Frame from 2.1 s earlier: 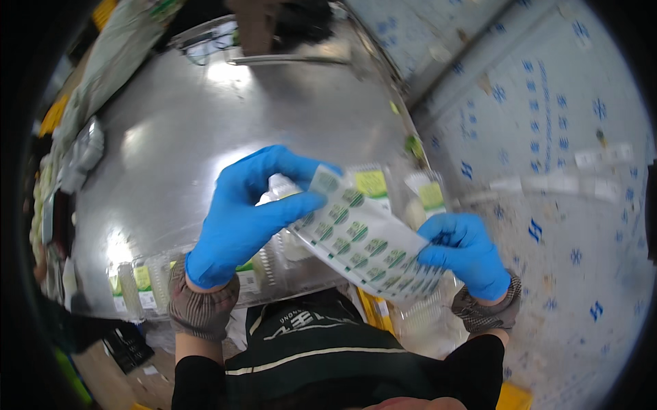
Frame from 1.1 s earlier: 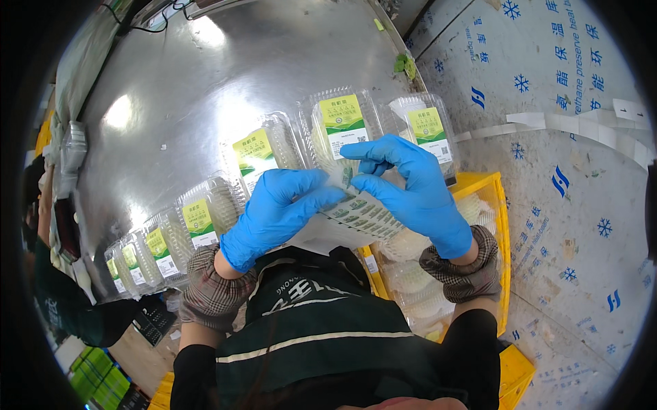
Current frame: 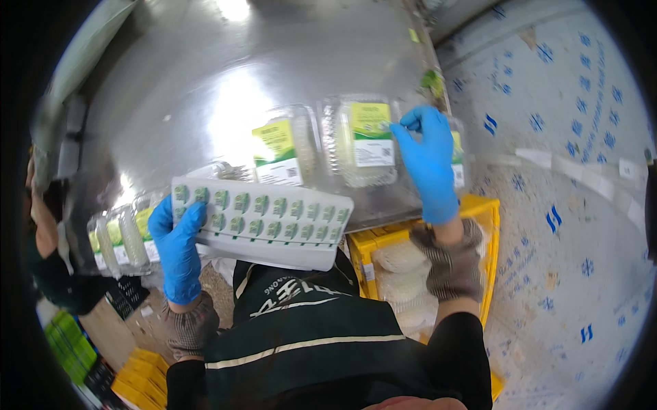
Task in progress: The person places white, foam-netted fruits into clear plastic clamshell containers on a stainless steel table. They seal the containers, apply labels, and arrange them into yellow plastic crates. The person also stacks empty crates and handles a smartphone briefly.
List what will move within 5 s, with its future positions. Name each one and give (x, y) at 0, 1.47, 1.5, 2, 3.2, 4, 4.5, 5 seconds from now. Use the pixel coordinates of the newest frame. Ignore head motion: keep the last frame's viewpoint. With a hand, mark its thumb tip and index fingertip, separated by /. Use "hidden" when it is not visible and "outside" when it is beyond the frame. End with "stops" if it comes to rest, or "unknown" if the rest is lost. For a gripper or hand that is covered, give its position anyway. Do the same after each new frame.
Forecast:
white sheet of green stickers: (262, 220) (244, 230) (244, 228) (222, 239) (154, 291) (146, 288) (140, 295) (133, 291)
left hand: (199, 208)/(194, 193) (216, 196)/(213, 205) (216, 196)/(212, 205) (190, 215)/(190, 216) (128, 284)/(128, 284) (116, 289)/(117, 287) (113, 291)/(116, 288) (96, 286)/(96, 281)
right hand: (386, 130)/(395, 121) (268, 183)/(248, 175) (267, 166)/(252, 156) (315, 126)/(321, 93) (157, 268)/(150, 263) (116, 269)/(111, 258) (109, 279)/(105, 275) (112, 298)/(117, 278)

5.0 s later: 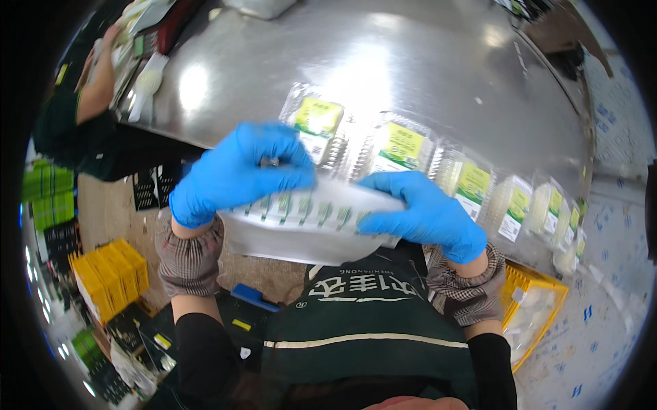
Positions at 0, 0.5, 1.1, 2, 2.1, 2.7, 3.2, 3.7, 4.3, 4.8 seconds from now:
white sheet of green stickers: (313, 220) (506, 114) stops
labelled clear fruit clamshell: (465, 184) (465, 184) (435, 175) (382, 116) (405, 120) (483, 164) (509, 393) (452, 383) (458, 382) (453, 379)
labelled clear fruit clamshell: (400, 149) (400, 149) (400, 149) hidden hidden hidden (527, 361) (474, 365) (475, 375) (475, 375)
labelled clear fruit clamshell: (315, 125) (272, 129) (329, 119) hidden hidden hidden (538, 346) (487, 346) (494, 363) (491, 363)
left hand: (309, 183)/(309, 175) (261, 127)/(271, 120) (278, 127)/(291, 108) (320, 108)/(338, 107) (339, 109)/(355, 109) (359, 126)/(361, 104) (549, 317)/(554, 305) (500, 353)/(507, 336) (470, 374)/(484, 374) (500, 356)/(513, 353)
right hand: (361, 227)/(355, 197) (481, 178)/(490, 162) (453, 165)/(463, 179) (446, 93)/(442, 91) (472, 106)/(459, 101) (504, 224)/(537, 198) outside/(527, 404) (450, 398)/(454, 392) (456, 390)/(462, 394) (453, 393)/(456, 394)

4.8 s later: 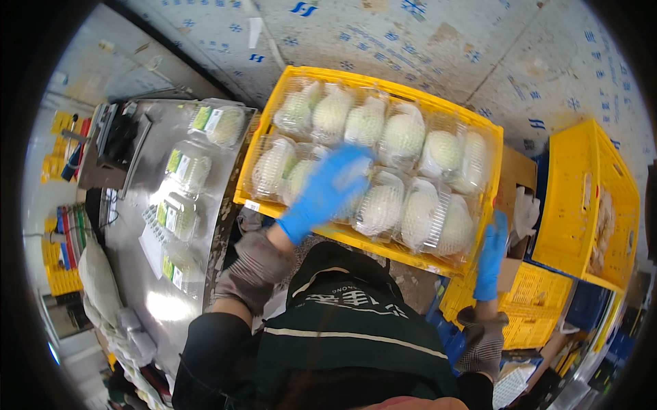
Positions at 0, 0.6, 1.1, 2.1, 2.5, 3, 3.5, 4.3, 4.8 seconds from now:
yellow crate of packed fruit: (370, 169) (380, 169) (380, 297) outside outside outside outside outside outside
left hand: (364, 189)/(365, 156) (288, 124)/(291, 130) (370, 270)/(365, 267) outside outside outside outside outside outside
right hand: (481, 225)/(493, 210) (481, 196)/(478, 204) (431, 366)/(420, 360) outside outside outside outside outside outside

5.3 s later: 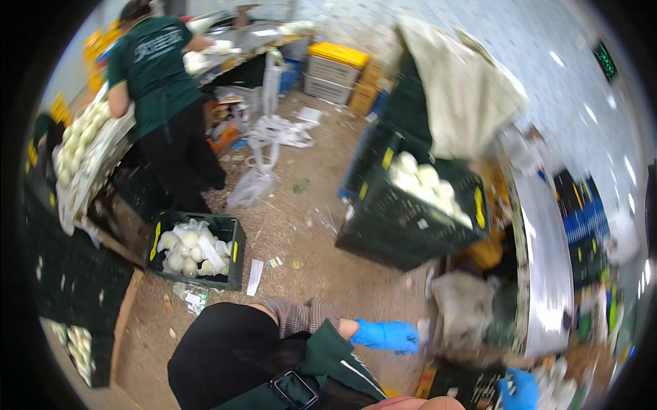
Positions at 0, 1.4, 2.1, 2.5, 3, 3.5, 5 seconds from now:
left hand: (415, 352)/(413, 354) (300, 76)/(302, 77) (376, 87)/(374, 93) (392, 93)/(392, 100) (386, 96)/(390, 101) (383, 92)/(387, 98) (366, 82)/(367, 88)
right hand: (506, 384)/(509, 373) (354, 82)/(355, 85) (377, 73)/(377, 77) (393, 81)/(392, 83) (387, 87)/(384, 87) (395, 82)/(396, 85) (441, 111)/(437, 111)

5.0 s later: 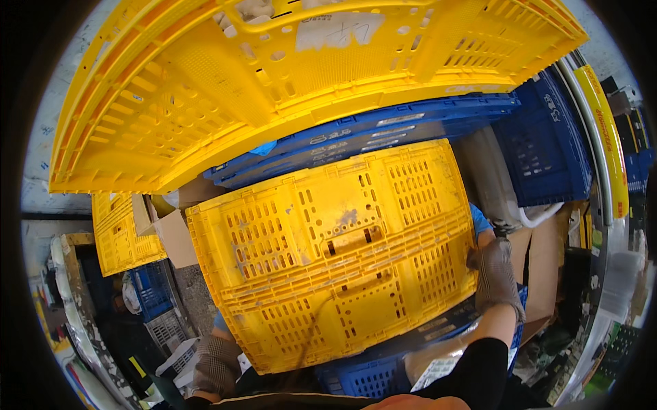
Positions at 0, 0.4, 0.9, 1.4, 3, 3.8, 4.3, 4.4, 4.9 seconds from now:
yellow folding plastic crate: (334, 256) (327, 257) (265, 290) (181, 310) (115, 191) (130, 183) (124, 184) stops
left hand: (231, 296)/(248, 295) (222, 316)/(240, 314) (177, 338)/(194, 331) (126, 346)/(137, 337) (90, 206)/(93, 207) (100, 235)/(100, 234) (61, 274)/(63, 268) (65, 292)/(65, 286) (79, 321)/(85, 320)
right hand: (468, 186)/(457, 188) (472, 176)/(461, 177) (477, 190)/(464, 188) (317, 229)/(309, 222) (78, 153)/(76, 149) (113, 224)/(114, 219) (72, 194)/(76, 191) (58, 218)/(60, 217) (67, 265)/(72, 266)

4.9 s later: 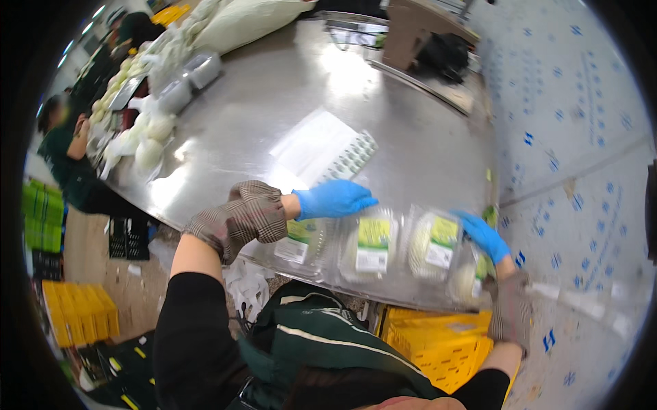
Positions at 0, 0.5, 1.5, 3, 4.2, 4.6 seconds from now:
labelled clear fruit clamshell: (472, 277) (478, 301) hidden outside hidden hidden
labelled clear fruit clamshell: (435, 244) (432, 271) hidden (441, 390) hidden hidden
labelled clear fruit clamshell: (370, 246) (366, 258) outside (453, 389) hidden hidden
labelled clear fruit clamshell: (301, 241) (281, 237) outside (468, 373) (478, 354) hidden
left hand: (373, 204)/(368, 204) (358, 219)/(351, 220) outside (450, 352)/(475, 351) outside/(472, 404) (263, 246)/(265, 233)
right hand: (464, 221)/(458, 214) (469, 248)/(473, 249) outside (435, 359)/(446, 359) (479, 379)/(491, 370) (336, 202)/(336, 178)

